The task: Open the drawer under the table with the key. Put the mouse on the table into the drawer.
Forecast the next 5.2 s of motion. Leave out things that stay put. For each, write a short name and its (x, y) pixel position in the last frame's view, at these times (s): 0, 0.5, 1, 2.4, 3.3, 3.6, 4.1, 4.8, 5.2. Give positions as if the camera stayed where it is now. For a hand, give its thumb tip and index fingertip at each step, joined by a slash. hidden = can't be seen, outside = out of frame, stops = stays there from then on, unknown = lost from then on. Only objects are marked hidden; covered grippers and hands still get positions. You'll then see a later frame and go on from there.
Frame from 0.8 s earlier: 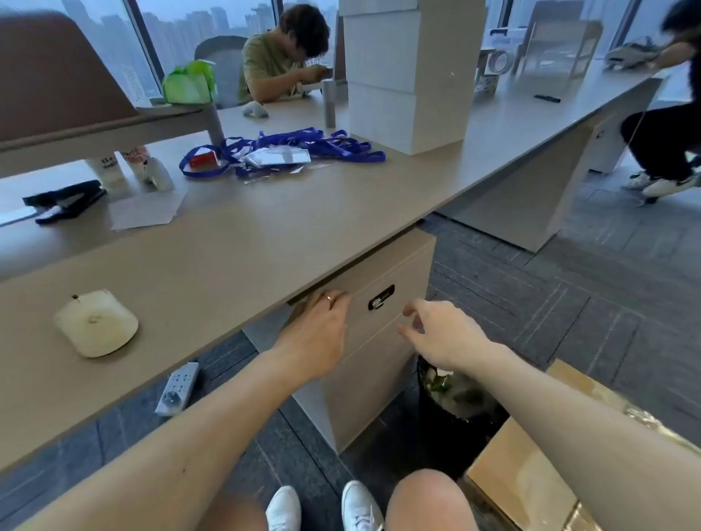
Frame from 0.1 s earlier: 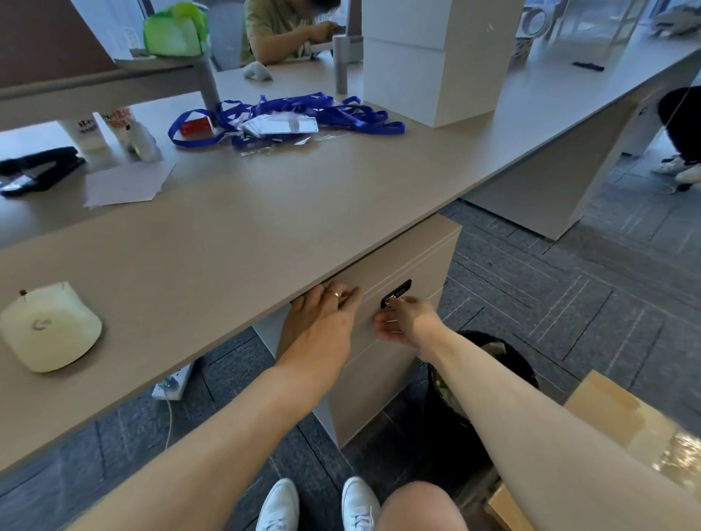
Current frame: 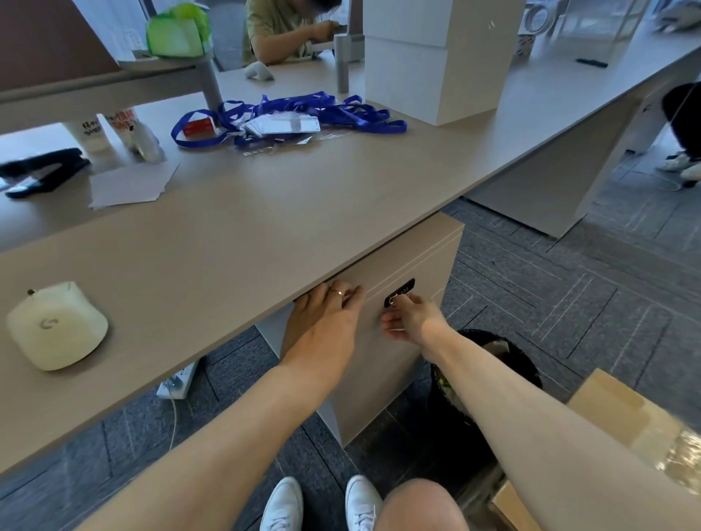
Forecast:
white computer mouse: (57, 326) (57, 326) (57, 326) hidden (12, 327) (65, 304) (470, 240) (437, 301) (426, 320)
light wooden drawer: (395, 297) (421, 328) (455, 361) (435, 359) stops
small metal key: (392, 300) (459, 353) (521, 406) stops
left hand: (331, 320)/(361, 270) (330, 329)/(358, 276) (339, 346)/(355, 287) (180, 312)/(163, 227) outside outside (273, 319)/(257, 272) (379, 329)/(376, 273) (377, 329)/(371, 275)
right hand: (397, 300)/(391, 305) (464, 351)/(451, 361) (530, 404)/(512, 415) (347, 296)/(382, 232) outside/(5, 299) (65, 317)/(53, 275) (460, 251)/(461, 211) (461, 314)/(447, 286) (429, 338)/(418, 314)

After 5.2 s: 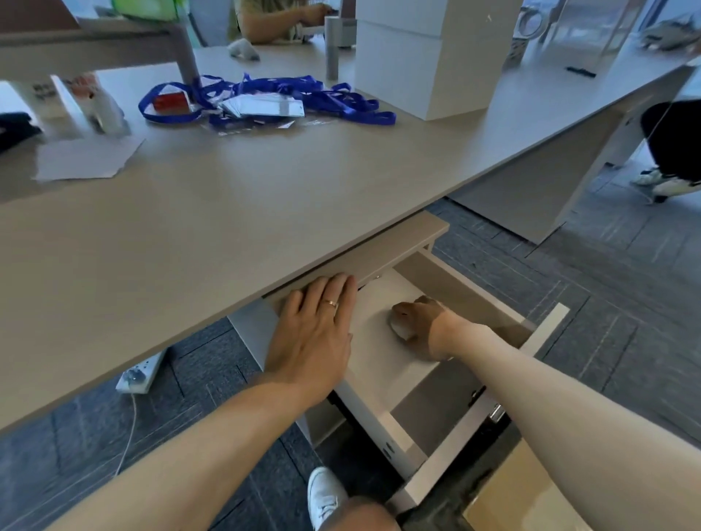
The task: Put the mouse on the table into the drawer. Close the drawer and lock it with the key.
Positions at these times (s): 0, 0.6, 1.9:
white computer mouse: (405, 323) (407, 338) (371, 315)
light wooden drawer: (429, 372) (429, 372) (397, 340)
small metal key: (497, 413) (497, 413) (432, 360)
left hand: (352, 331)/(349, 273) (345, 329)/(346, 274) (392, 382)/(329, 291)
right hand: (407, 341)/(397, 316) (392, 336)/(401, 288) (451, 314)/(453, 314)

